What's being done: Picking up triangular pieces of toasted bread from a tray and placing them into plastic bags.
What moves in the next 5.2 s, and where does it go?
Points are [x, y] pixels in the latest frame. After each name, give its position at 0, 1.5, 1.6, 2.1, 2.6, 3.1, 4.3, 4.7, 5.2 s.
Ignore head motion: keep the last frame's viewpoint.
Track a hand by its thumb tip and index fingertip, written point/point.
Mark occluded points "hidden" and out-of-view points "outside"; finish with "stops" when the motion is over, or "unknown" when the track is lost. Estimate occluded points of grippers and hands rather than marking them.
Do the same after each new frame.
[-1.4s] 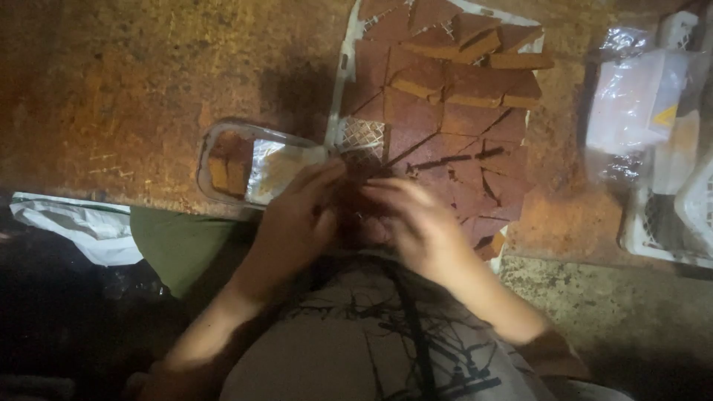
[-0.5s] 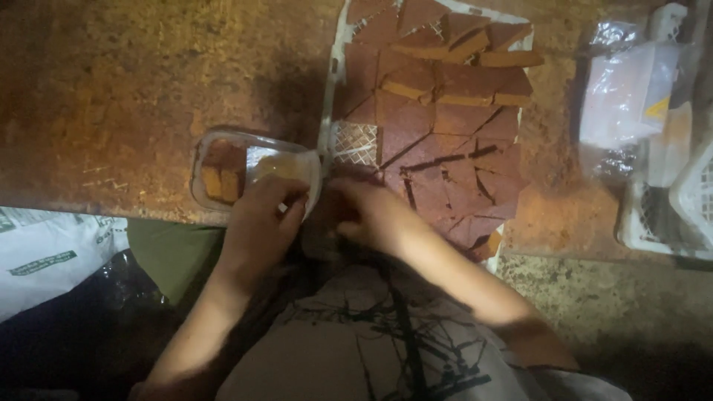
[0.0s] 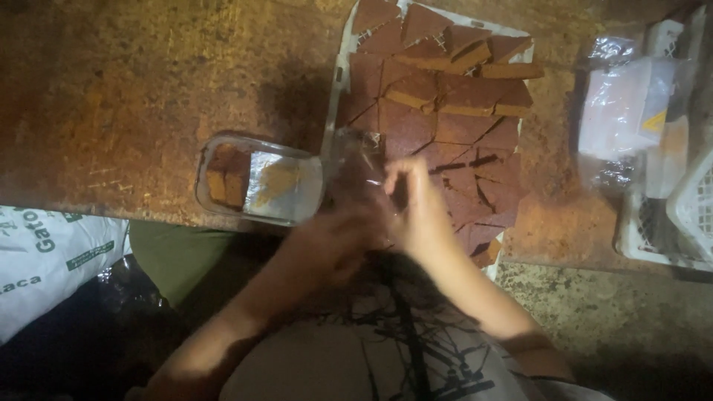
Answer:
triangular toast piece: hidden hidden hidden [372, 193] [395, 221] hidden hidden hidden hidden
clear plastic bag: hidden [299, 186] [294, 183] [377, 204] [402, 220] hidden hidden hidden hidden
triangular toast piece: hidden hidden hidden hidden hidden hidden [497, 200] [504, 202] [530, 201]
left hand: [367, 248]/[390, 229] [307, 208]/[310, 198] [303, 206]/[303, 196] [356, 234]/[385, 222] [315, 214]/[316, 207] [314, 203]/[317, 197] [315, 212]/[312, 206] [313, 200]/[321, 184] [292, 213]/[298, 170]
right hand: [384, 195]/[391, 175] [365, 210]/[346, 198] [354, 200]/[359, 172] [373, 216]/[365, 186] [420, 220]/[420, 224] [486, 162]/[497, 167] [493, 216]/[505, 174] [503, 193]/[505, 178] [521, 203]/[523, 197]

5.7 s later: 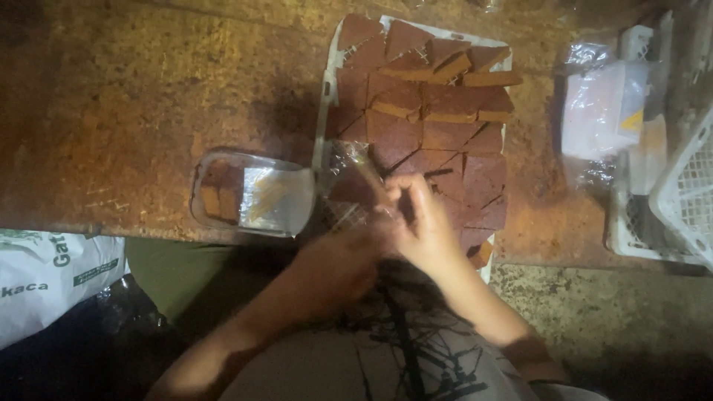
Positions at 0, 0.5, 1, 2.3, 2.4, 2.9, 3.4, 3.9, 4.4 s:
triangular toast piece: hidden [452, 186] [430, 186] [447, 175] [447, 175] [447, 175] [447, 175] [430, 178] [411, 181]
triangular toast piece: hidden hidden hidden [447, 211] [447, 211] [456, 214] [371, 221] hidden hidden
clear plastic bag: hidden [287, 193] [287, 189] [292, 194] [294, 195] [311, 196] [340, 195] hidden hidden
left hand: [383, 267]/[404, 240] [309, 222]/[300, 219] [307, 215]/[317, 194] [320, 230]/[321, 223] [320, 232]/[322, 221] [331, 239]/[337, 224] [361, 237]/[371, 189] [316, 221]/[316, 216] [314, 211]/[316, 195]
right hand: [392, 213]/[387, 189] [440, 198]/[449, 164] [421, 205]/[442, 178] [435, 236]/[443, 209] [430, 241]/[442, 216] [456, 256]/[456, 208] [379, 239]/[370, 217] [468, 179]/[457, 144] [425, 196]/[432, 174]

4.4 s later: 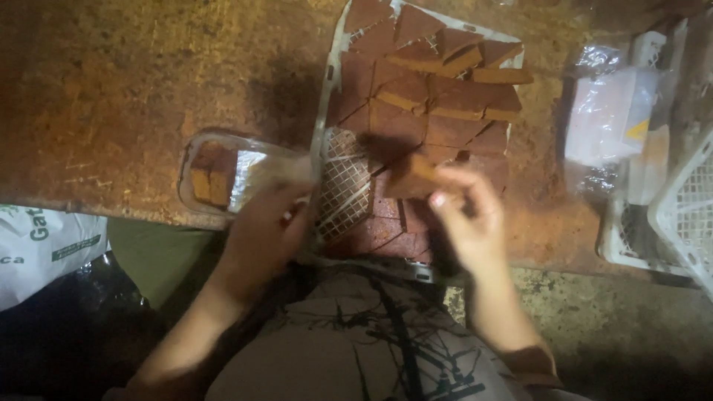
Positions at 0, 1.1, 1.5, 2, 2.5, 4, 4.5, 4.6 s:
triangular toast piece: [414, 178] [367, 149] stops
triangular toast piece: hidden [428, 196] [421, 189] [434, 198] [381, 208] hidden hidden hidden
clear plastic bag: [284, 178] [292, 181] [287, 180] [289, 179] [378, 219] hidden hidden hidden
triangular toast piece: hidden hidden hidden hidden hidden [355, 224] [495, 23] hidden
clear plastic bag: hidden hidden hidden hidden hidden [345, 190] [472, 45] hidden
left hand: [313, 204]/[316, 186] [316, 221]/[320, 208] [311, 224]/[314, 212] [318, 211]/[323, 194] [375, 285]/[405, 264] [342, 235]/[364, 185] [309, 219]/[316, 209] [304, 219]/[299, 217]
right hand: [429, 196]/[438, 173] [408, 215]/[425, 215] [434, 203]/[452, 187] [443, 209]/[464, 194] [394, 237]/[367, 201] [364, 235]/[344, 219] [487, 171]/[516, 134] [465, 170]/[475, 175]

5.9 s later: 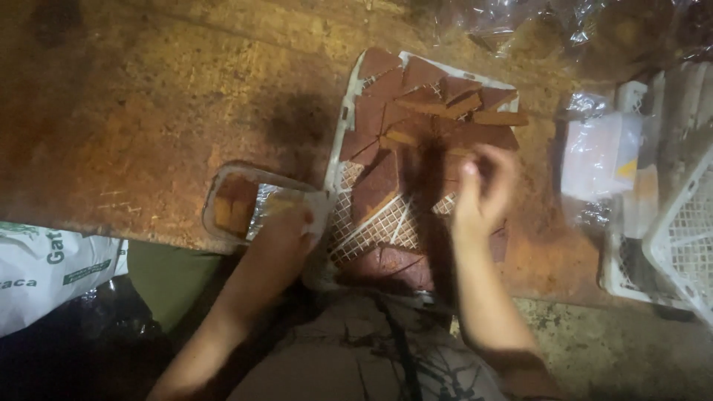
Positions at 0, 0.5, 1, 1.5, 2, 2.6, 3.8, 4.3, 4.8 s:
triangular toast piece: hidden [414, 173] [348, 234] hidden hidden hidden hidden hidden hidden
clear plastic bag: [303, 212] [300, 213] [315, 199] hidden hidden hidden hidden hidden hidden
triangular toast piece: hidden [379, 228] [379, 228] [379, 228] [338, 219] [438, 60] hidden hidden hidden
clear plastic bag: hidden hidden hidden [302, 212] [306, 205] [436, 79] hidden hidden hidden
clear plastic bag: hidden hidden hidden hidden hidden [306, 207] [351, 213] hidden hidden
triangular toast piece: hidden hidden hidden hidden hidden hidden hidden [394, 255] [401, 232]
left hand: [315, 235]/[313, 220] [317, 231]/[320, 225] [328, 240]/[348, 196] [317, 250]/[314, 249] [321, 241]/[333, 199] [316, 243]/[315, 238] [350, 273]/[377, 220] [313, 246]/[313, 251] [313, 239]/[311, 230]
right hand: [471, 162]/[487, 146] [415, 194]/[414, 149] [353, 252]/[335, 219] [439, 190]/[439, 186] [361, 251]/[351, 222] [420, 209]/[404, 207] [384, 268]/[366, 239] [520, 199]/[537, 183] [405, 247]/[404, 238]

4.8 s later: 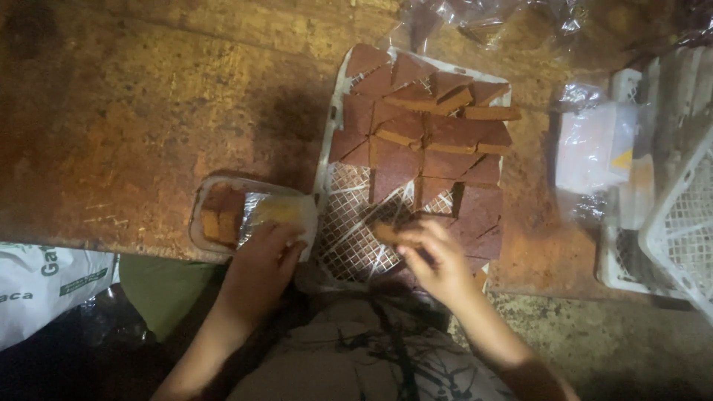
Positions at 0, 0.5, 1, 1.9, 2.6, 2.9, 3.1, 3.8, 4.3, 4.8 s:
triangular toast piece: [392, 234] [351, 259] hidden hidden hidden hidden hidden hidden hidden hidden
clear plastic bag: [287, 217] [317, 227] hidden hidden hidden hidden hidden hidden hidden hidden
triangular toast piece: [399, 278] [399, 278] [399, 278] [356, 220] hidden hidden hidden hidden hidden hidden
clear plastic bag: hidden hidden [287, 220] [355, 234] hidden hidden hidden hidden hidden hidden
triangular toast piece: hidden hidden hidden hidden hidden [477, 233] [479, 237] [480, 253] [387, 248] [378, 252]
clear plastic bag: hidden hidden hidden hidden [282, 214] [284, 217] [286, 213] [285, 215] [317, 221] [330, 215]
left hand: [303, 245]/[300, 236] [332, 266]/[348, 227] [305, 259]/[307, 251] [349, 302]/[375, 284] [301, 243]/[296, 233] [290, 234]/[293, 237] [293, 228]/[298, 231] [297, 241]/[291, 233] [334, 265]/[356, 228] [339, 255]/[352, 202]
right hand: [398, 248]/[397, 239] [353, 274]/[337, 256] [429, 256]/[418, 252] [398, 250]/[369, 225] [447, 206]/[460, 208] [469, 225]/[492, 219] [466, 229]/[490, 208] [473, 280]/[481, 268] [388, 262]/[392, 245] [397, 269]/[391, 257]

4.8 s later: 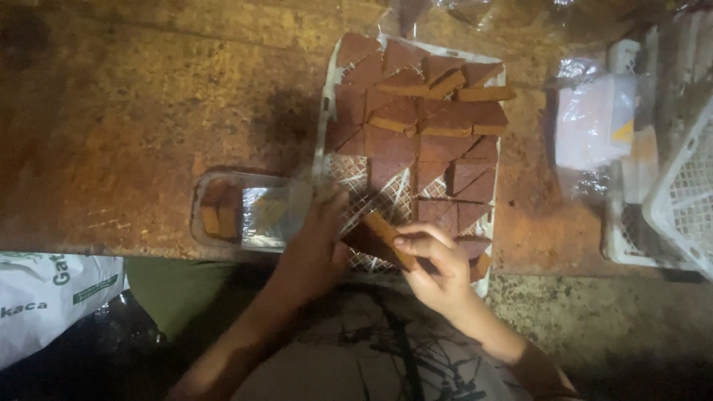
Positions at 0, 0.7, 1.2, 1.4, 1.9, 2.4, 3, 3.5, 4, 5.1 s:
triangular toast piece: [379, 239] [364, 232] [393, 237] [478, 31] hidden hidden hidden hidden hidden hidden
clear plastic bag: [329, 206] [349, 210] [389, 240] [483, 42] hidden hidden hidden hidden hidden hidden
triangular toast piece: hidden hidden hidden hidden [464, 255] [472, 251] [410, 229] [398, 225] [405, 164] hidden
clear plastic bag: hidden hidden hidden [289, 209] [283, 209] [286, 215] [299, 205] [311, 208] [418, 185] hidden
triangular toast piece: hidden hidden hidden hidden hidden hidden [385, 221] [385, 221] [385, 221] [350, 214]
clear plastic bag: hidden hidden hidden hidden hidden hidden hidden hidden [294, 205] [346, 208]
left hand: [340, 246]/[349, 192] [350, 248]/[369, 205] [381, 287]/[399, 271] [314, 231]/[317, 217] [297, 234]/[292, 226] [280, 231]/[300, 212] [306, 229]/[326, 210] [320, 244]/[331, 210] [344, 227]/[345, 221] [354, 285]/[383, 247]
right hand: [398, 255]/[391, 243] [383, 255]/[372, 248] [398, 264]/[376, 231] [498, 209]/[536, 174] [457, 284]/[456, 248] [466, 267]/[464, 241] [427, 252]/[423, 220] [402, 242]/[420, 221] [457, 211]/[452, 170] [386, 231]/[383, 226]

